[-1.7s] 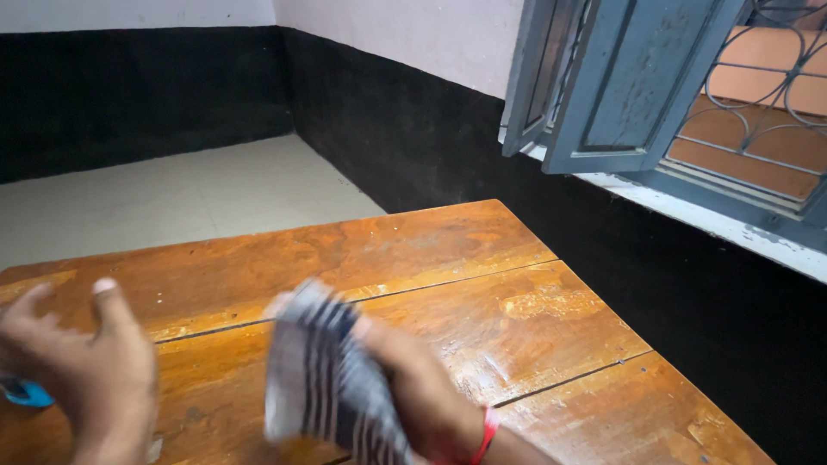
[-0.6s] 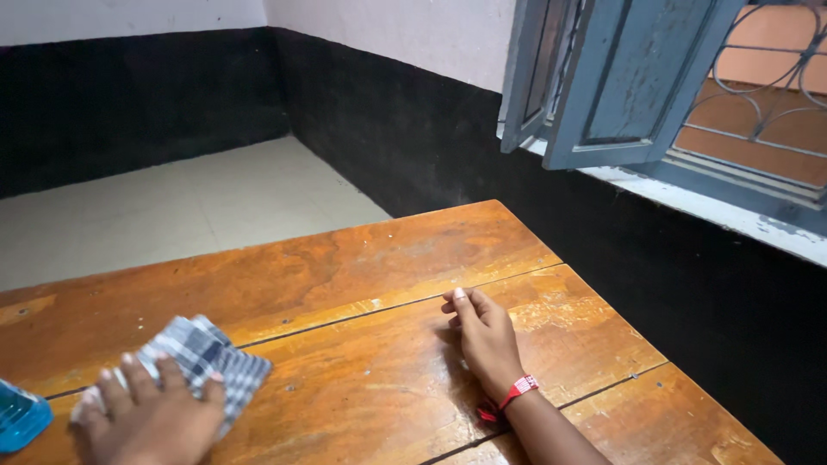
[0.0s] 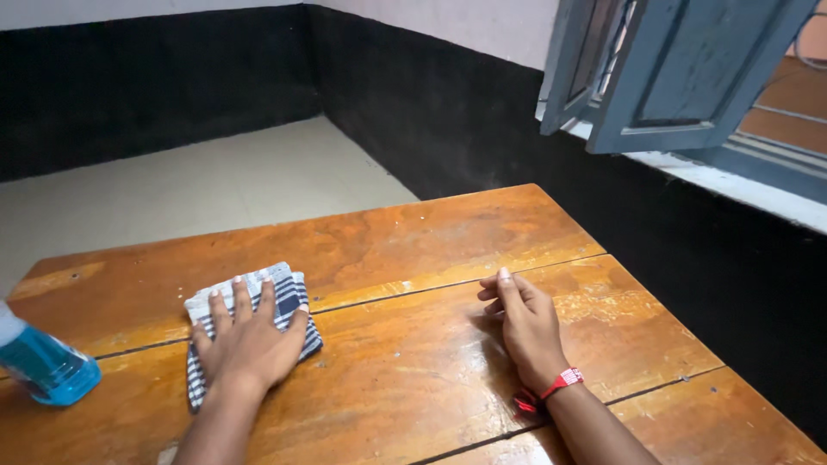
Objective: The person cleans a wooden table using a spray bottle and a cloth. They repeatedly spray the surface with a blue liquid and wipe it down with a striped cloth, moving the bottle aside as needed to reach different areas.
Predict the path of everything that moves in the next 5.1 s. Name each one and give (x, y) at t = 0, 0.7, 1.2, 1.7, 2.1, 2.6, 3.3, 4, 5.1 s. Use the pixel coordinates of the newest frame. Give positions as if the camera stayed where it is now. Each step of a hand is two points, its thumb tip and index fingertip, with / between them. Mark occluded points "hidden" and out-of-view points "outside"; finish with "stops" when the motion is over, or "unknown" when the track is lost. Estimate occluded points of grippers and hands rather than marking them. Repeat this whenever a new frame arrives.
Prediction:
blue and white striped cloth: (251, 328) (285, 305) (404, 346) (323, 285) (221, 413) (204, 316) (257, 245) (398, 277) (428, 292)
left hand: (301, 313)/(266, 281) (335, 292)/(307, 261) (459, 344)/(436, 300) (367, 274)/(336, 249) (284, 368)/(242, 395) (260, 297)/(211, 269) (297, 228)/(266, 210) (432, 268)/(415, 235) (471, 293)/(455, 253)
right hand: (500, 275)/(478, 289) (495, 274)/(474, 294) (492, 276)/(474, 298) (495, 270)/(480, 296) (489, 272)/(477, 299) (489, 275)/(474, 300) (476, 272)/(466, 307) (486, 282)/(470, 300) (484, 280)/(468, 307)

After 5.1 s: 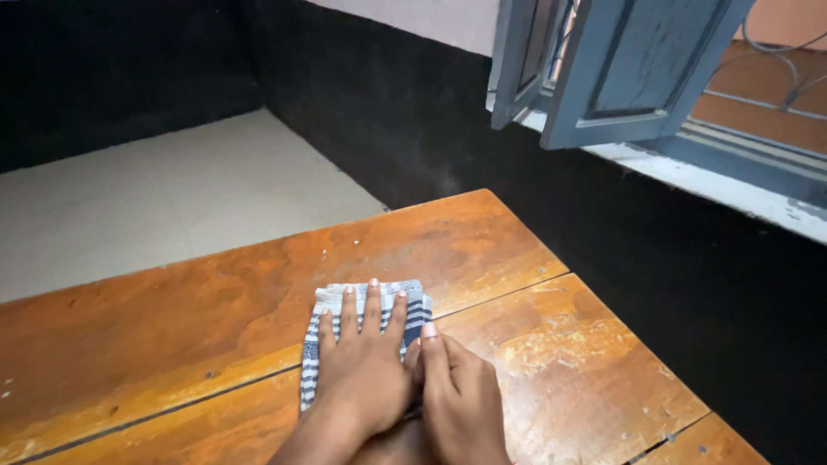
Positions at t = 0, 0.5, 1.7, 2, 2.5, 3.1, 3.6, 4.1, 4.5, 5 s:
blue and white striped cloth: (367, 342) (393, 246) (438, 241) (435, 242) (415, 324) (428, 241) (421, 289) (437, 292) (441, 233) (423, 293)
left hand: (418, 339)/(399, 288) (432, 238)/(413, 207) (475, 234)/(458, 204) (473, 239)/(459, 207) (450, 341)/(452, 287) (467, 238)/(450, 205) (462, 294)/(446, 251) (479, 296)/(465, 251) (481, 233)/(466, 201) (461, 305)/(452, 258)
right hand: (429, 330)/(413, 362) (420, 330)/(414, 371) (449, 320)/(430, 359) (442, 320)/(424, 354) (452, 331)/(436, 366) (432, 331)/(427, 368) (460, 325)/(439, 363) (447, 327)/(438, 365) (423, 354)/(428, 375) (478, 304)/(453, 345)

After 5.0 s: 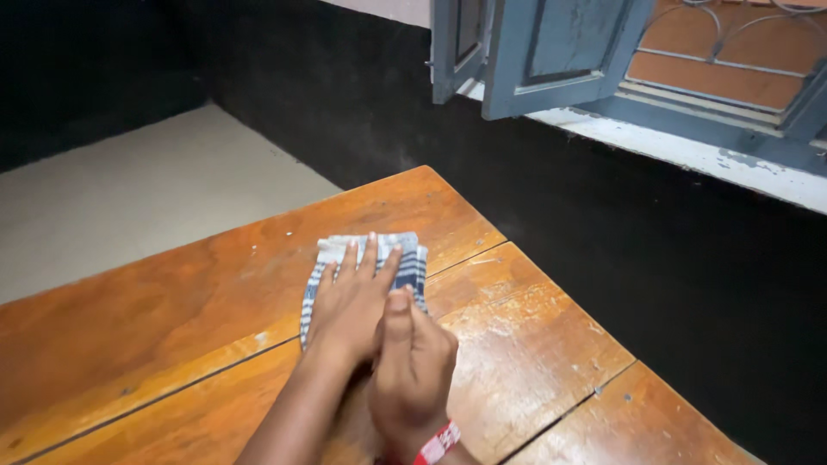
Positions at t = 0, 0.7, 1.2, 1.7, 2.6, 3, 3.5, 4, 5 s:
blue and white striped cloth: (366, 287) (124, 309) (135, 288) (160, 374) (266, 344) outside (459, 437) outside outside
left hand: (405, 296)/(394, 247) (176, 290)/(145, 260) (184, 273)/(158, 246) (216, 359)/(187, 309) (315, 335)/(286, 283) (270, 430)/(249, 373) outside outside outside
right hand: (399, 299)/(380, 342) (315, 347)/(337, 366) (320, 332)/(339, 358) (330, 323)/(342, 358) (359, 297)/(358, 347) outside/(235, 421) (496, 423)/(473, 421) outside outside

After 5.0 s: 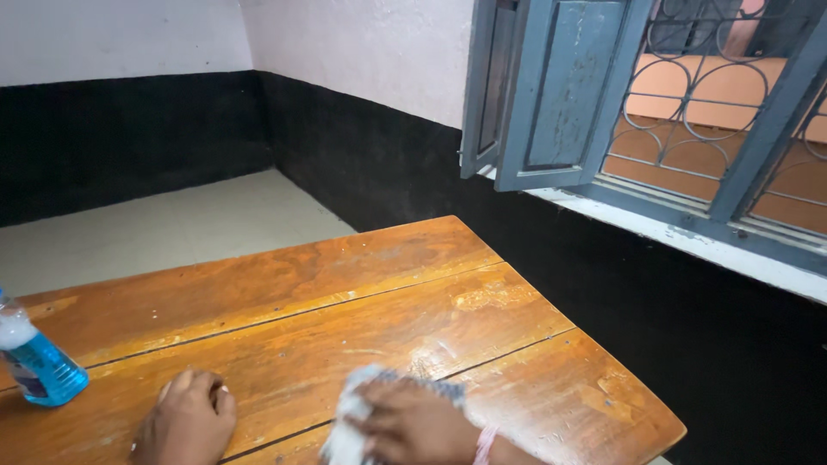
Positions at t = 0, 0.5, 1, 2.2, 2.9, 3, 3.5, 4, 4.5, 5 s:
blue and white striped cloth: (388, 418) (412, 369) (482, 335) (442, 381) (470, 366) (418, 399) (576, 359) (315, 448) (507, 325) (469, 346)
left hand: (223, 389)/(216, 381) (223, 393)/(213, 387) (221, 393)/(213, 387) (220, 393)/(207, 396) (222, 392)/(210, 396) (220, 393)/(207, 395) (221, 394)/(209, 396) (221, 395)/(211, 395) (242, 378)/(229, 378) (243, 307)/(239, 310)
right hand: (374, 441)/(351, 410) (383, 375)/(387, 362) (451, 320)/(458, 302) (408, 382)/(415, 343) (430, 356)/(439, 328) (391, 416)/(389, 376) (535, 330)/(542, 312) outside/(260, 447) (466, 308)/(480, 287) (440, 333)/(443, 302)

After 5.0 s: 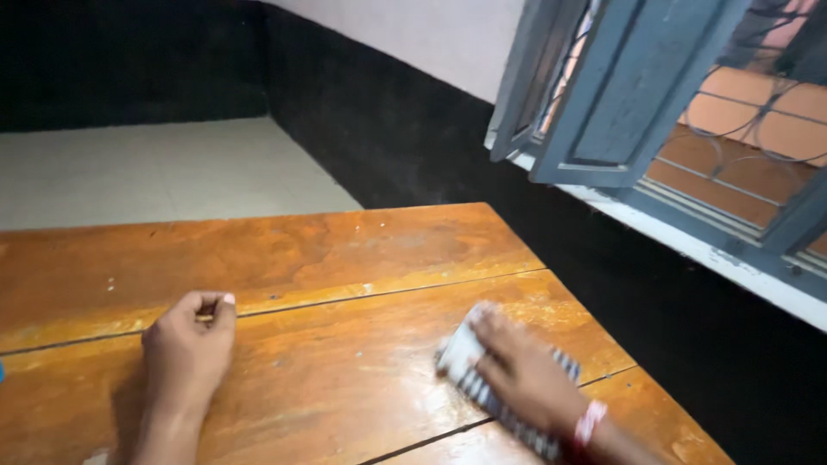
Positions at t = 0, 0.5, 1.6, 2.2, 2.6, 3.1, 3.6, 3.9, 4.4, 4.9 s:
blue and white striped cloth: (507, 377) (336, 409) (322, 407) (373, 324) (382, 386) (398, 326) (449, 355) (463, 290) (328, 290) (459, 281)
left hand: (228, 298)/(222, 299) (206, 292)/(208, 291) (226, 298)/(228, 298) (230, 303)/(226, 306) (228, 303)/(228, 306) (231, 304)/(228, 308) (227, 303)/(227, 305) (226, 303)/(224, 306) (227, 305)/(209, 294) (237, 310)/(223, 302)
right hand: (473, 358)/(475, 316) (303, 432)/(303, 366) (299, 440)/(276, 381) (333, 328)/(341, 302) (353, 421)/(345, 360) (348, 340)/(376, 294) (425, 352)/(424, 318) (430, 268)/(445, 246) (303, 285)/(302, 254) (437, 255)/(448, 251)

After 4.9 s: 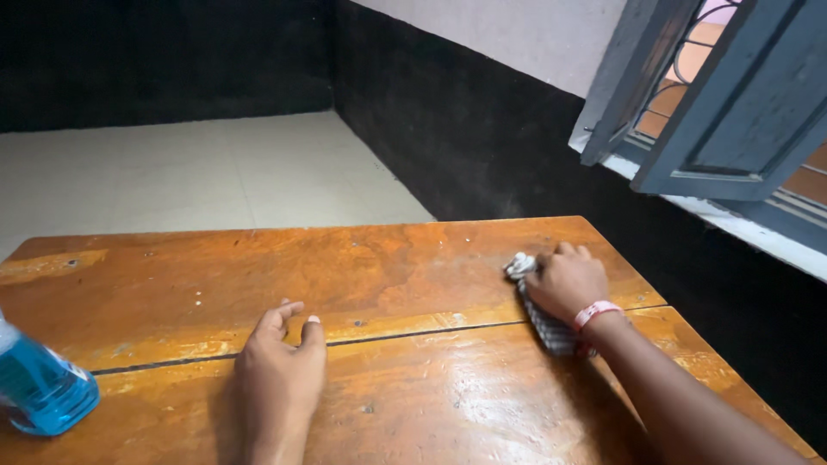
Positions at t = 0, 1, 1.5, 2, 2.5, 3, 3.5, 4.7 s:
blue and white striped cloth: (553, 302) (358, 271) (597, 263) (586, 339) outside (665, 442) outside (489, 437)
left hand: (311, 323)/(296, 311) (305, 324)/(279, 306) (308, 327)/(284, 307) (308, 315)/(281, 297) (310, 314)/(305, 317) (304, 304)/(302, 317) (315, 313)/(306, 314) (316, 316)/(310, 316)
right hand: (530, 271)/(540, 265) (292, 256)/(296, 228) (544, 226)/(555, 208) (514, 300)/(521, 262) outside/(490, 464) (568, 378)/(589, 345) outside (468, 435)/(464, 378)

